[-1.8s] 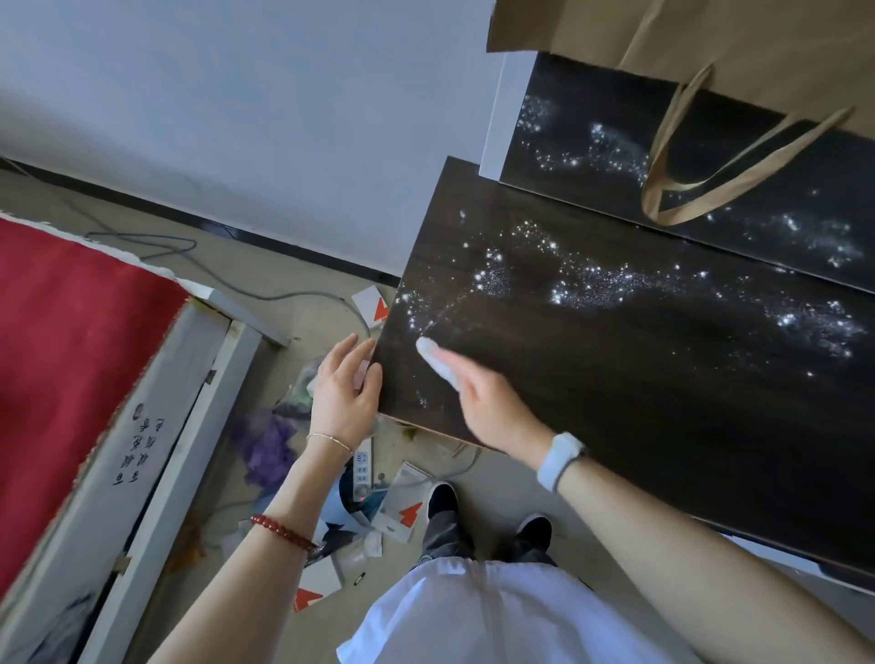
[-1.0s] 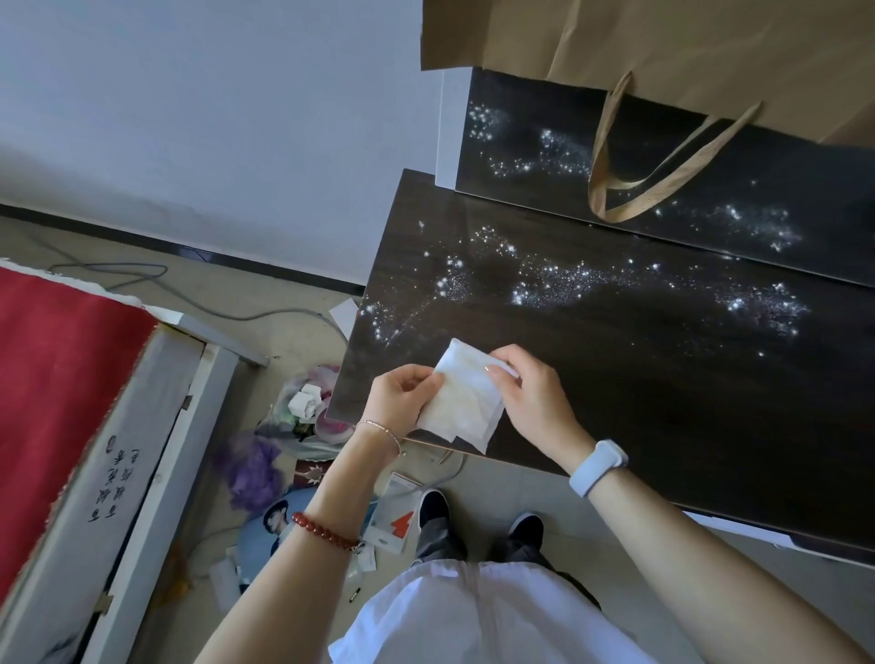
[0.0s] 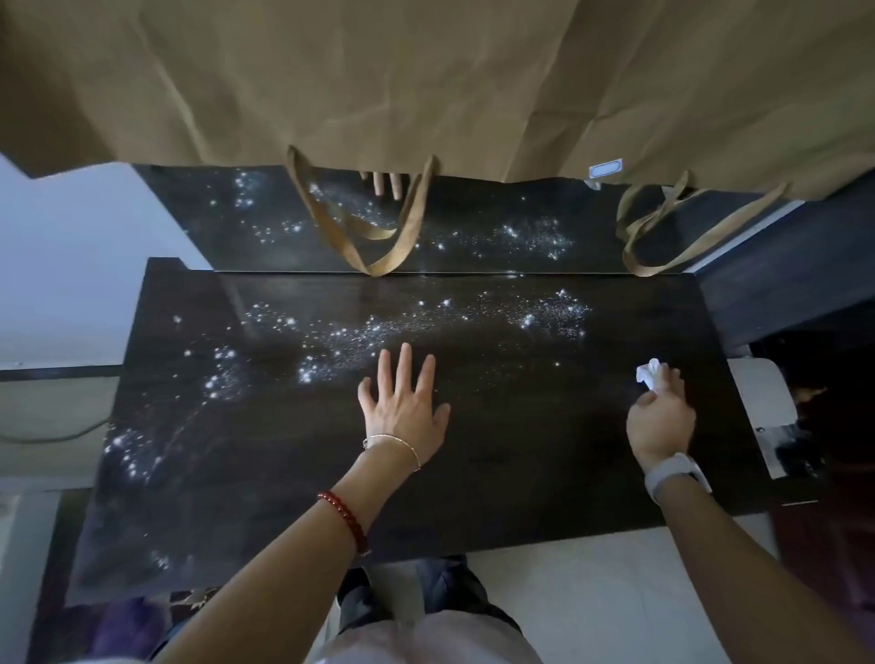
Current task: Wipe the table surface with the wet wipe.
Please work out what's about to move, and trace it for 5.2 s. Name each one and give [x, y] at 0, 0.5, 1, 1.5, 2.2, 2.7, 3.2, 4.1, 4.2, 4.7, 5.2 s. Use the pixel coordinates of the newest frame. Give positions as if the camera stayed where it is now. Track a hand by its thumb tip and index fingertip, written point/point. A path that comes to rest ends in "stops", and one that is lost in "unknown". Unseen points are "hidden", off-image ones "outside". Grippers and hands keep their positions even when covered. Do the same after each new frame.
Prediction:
white wet wipe: [651, 374] [623, 347] [616, 311] [570, 297] [475, 294] [287, 297] [187, 298] [115, 565] [125, 499] [218, 538] [492, 363]
left hand: [444, 398]/[427, 348] [416, 376]/[408, 346] [422, 372]/[408, 351] [416, 380]/[407, 352] [286, 387]/[273, 357] [137, 424]/[112, 391] [114, 449]/[104, 419] outside/[81, 527] outside/[85, 532] [43, 564]/[79, 527] [207, 447]/[173, 414]
right hand: [652, 397]/[663, 371] [626, 376]/[609, 348] [600, 324]/[604, 304] [546, 304]/[559, 284] [453, 300]/[475, 271] [262, 312]/[277, 274] [175, 324]/[164, 303] [135, 583]/[75, 559] [137, 514]/[89, 483] [252, 544]/[189, 544] [485, 386]/[500, 350]

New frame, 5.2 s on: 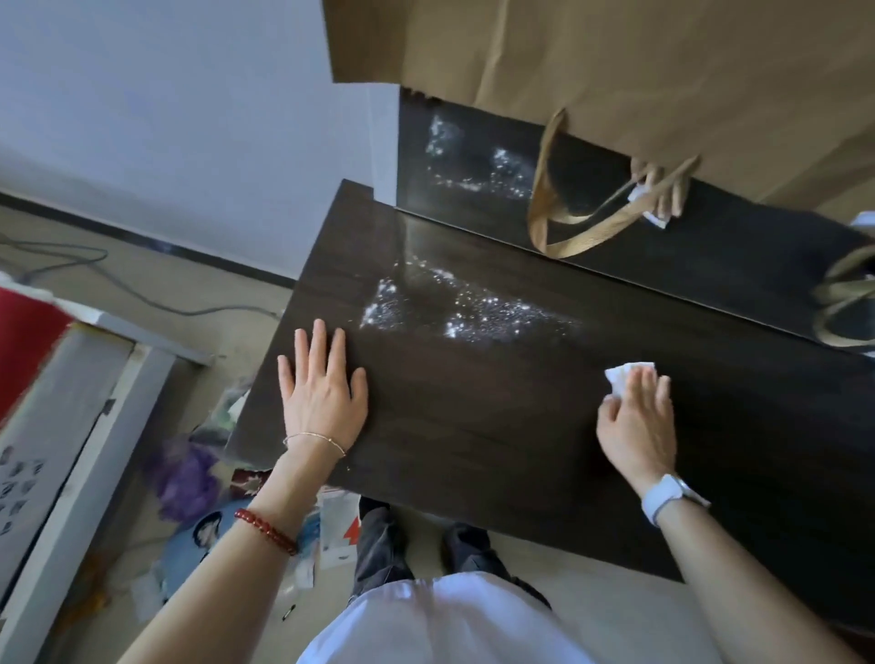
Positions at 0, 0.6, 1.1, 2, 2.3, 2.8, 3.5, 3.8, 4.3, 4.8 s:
white wet wipe: [630, 379] [478, 318] [367, 313] [348, 342] [367, 303] [336, 399] [403, 382] [306, 298] [332, 474] [489, 440]
left hand: [357, 366]/[335, 327] [343, 354]/[329, 322] [332, 355]/[331, 327] [285, 370]/[278, 331] [285, 372]/[277, 332] [278, 372]/[277, 332] [241, 425]/[240, 393] [215, 437]/[233, 412] [222, 424]/[236, 404] [319, 428]/[312, 391]
right hand: [616, 399]/[641, 369] [486, 340]/[469, 312] [362, 341]/[349, 302] [356, 374]/[335, 334] [373, 337]/[362, 306] [346, 432]/[317, 392] [432, 407]/[395, 369] [317, 323]/[294, 292] [376, 483]/[318, 475] [489, 480]/[485, 435]

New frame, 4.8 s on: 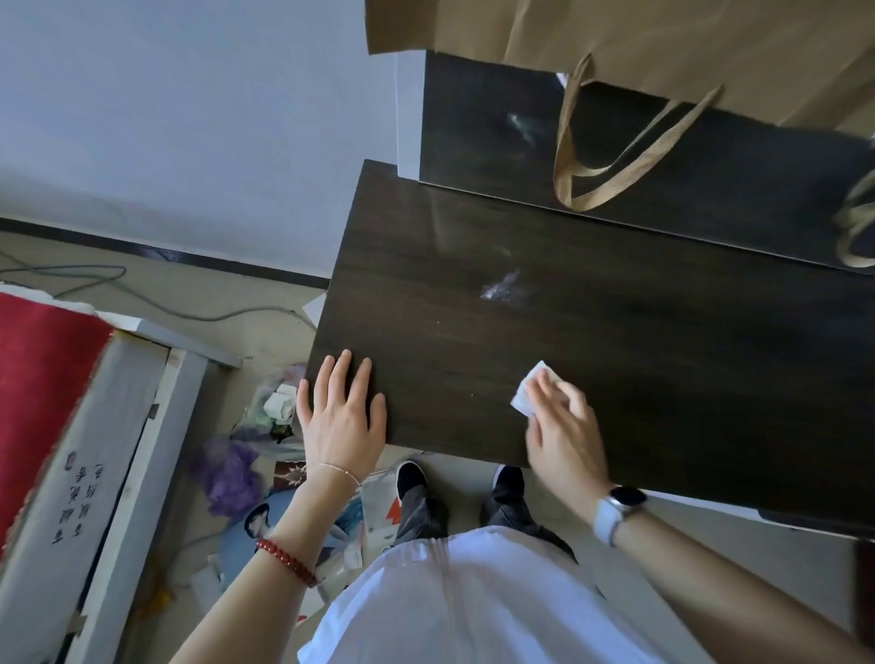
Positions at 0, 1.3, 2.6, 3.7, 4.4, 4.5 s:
white wet wipe: [536, 389] [493, 362] [467, 267] [409, 230] [381, 196] [368, 214]
left hand: [378, 391]/[364, 360] [459, 334]/[505, 351] [393, 313]/[370, 278] [326, 349]/[314, 323] [304, 384]/[310, 366] [298, 379]/[310, 367]
right hand: [540, 426]/[532, 384] [491, 343]/[478, 353] [490, 300]/[466, 267] [416, 261]/[411, 230] [360, 219]/[373, 180] [350, 238]/[357, 201]

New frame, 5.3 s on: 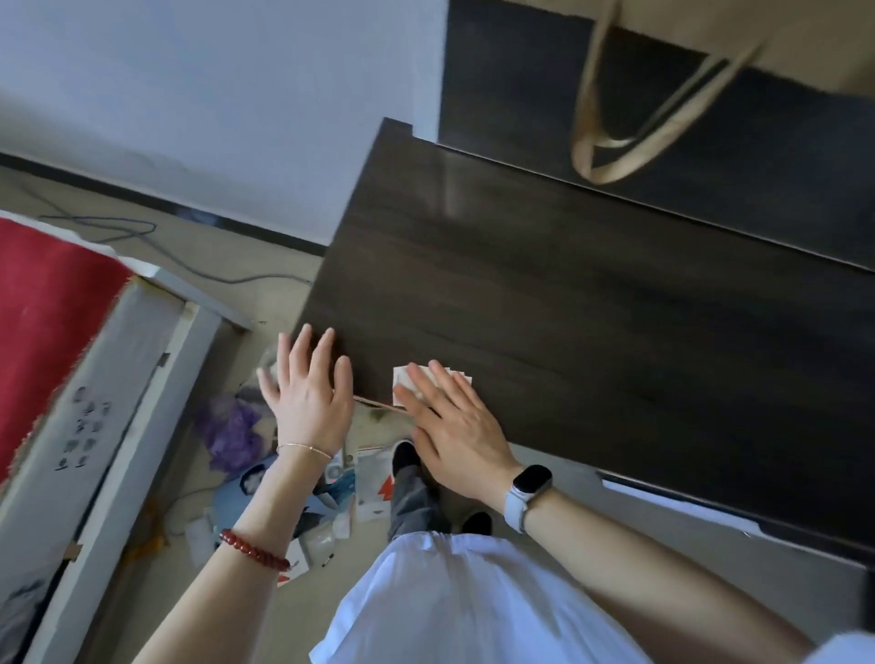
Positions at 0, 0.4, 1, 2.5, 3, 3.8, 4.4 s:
white wet wipe: [425, 386] [736, 449] [427, 387] outside [837, 343] [587, 357] [561, 310]
left hand: [338, 358]/[330, 330] [487, 393]/[476, 356] [302, 354]/[309, 325] [707, 425]/[706, 376] [727, 366]/[721, 314] [519, 343]/[505, 301] [413, 369]/[404, 337]
right hand: [418, 425]/[398, 384] [709, 477]/[730, 444] [377, 407]/[404, 371] [868, 420]/outside [813, 367]/[836, 337] [568, 395]/[559, 352] [533, 331]/[542, 294]

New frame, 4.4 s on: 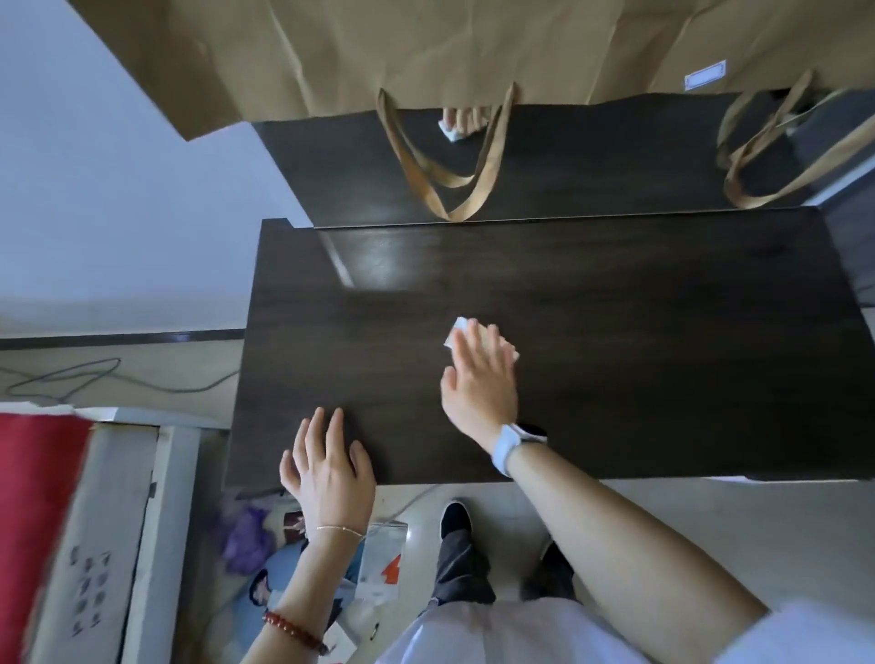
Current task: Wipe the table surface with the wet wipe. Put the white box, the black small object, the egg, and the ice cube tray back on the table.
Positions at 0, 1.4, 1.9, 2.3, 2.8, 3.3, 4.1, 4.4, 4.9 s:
white wet wipe: [474, 341] outside outside outside hidden hidden hidden hidden hidden
left hand: [351, 442]/[337, 414] outside outside outside outside outside outside outside outside
right hand: [454, 369]/[453, 331] outside outside outside outside outside outside outside outside

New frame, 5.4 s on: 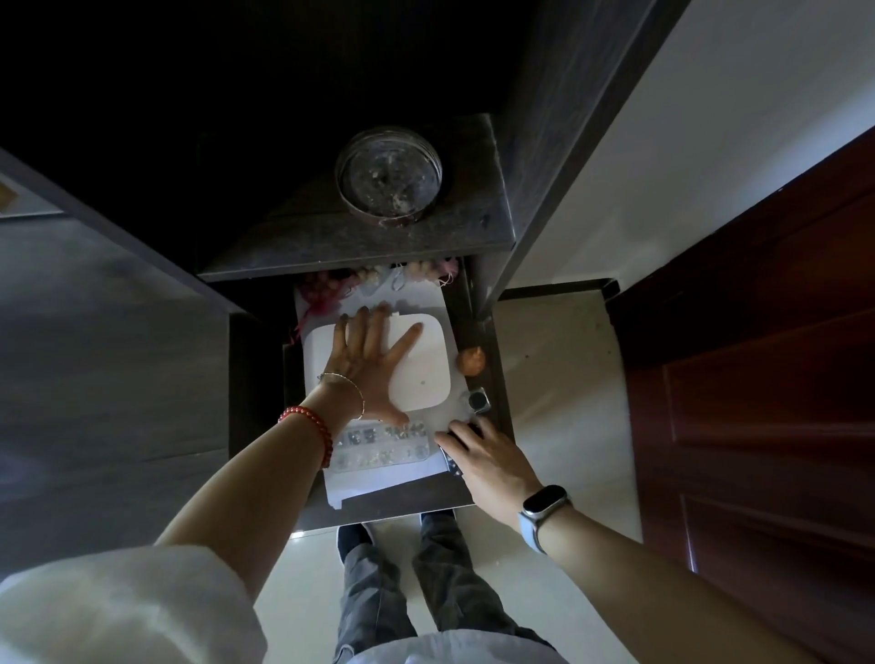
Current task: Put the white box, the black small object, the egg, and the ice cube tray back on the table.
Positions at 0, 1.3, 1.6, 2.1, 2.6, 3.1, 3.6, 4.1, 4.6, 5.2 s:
white rounded box: [377, 366] [2, 498] outside outside outside outside outside outside outside outside
small black ink bottle: [459, 450] [282, 427] [106, 412] [120, 299] outside outside outside outside outside outside
left hand: [403, 420]/[415, 319] [126, 535]/[6, 394] outside outside outside outside outside outside outside outside
right hand: [472, 459]/[438, 430] [264, 464]/[248, 391] [68, 443]/[64, 365] [87, 328]/[88, 260] outside outside outside outside outside outside

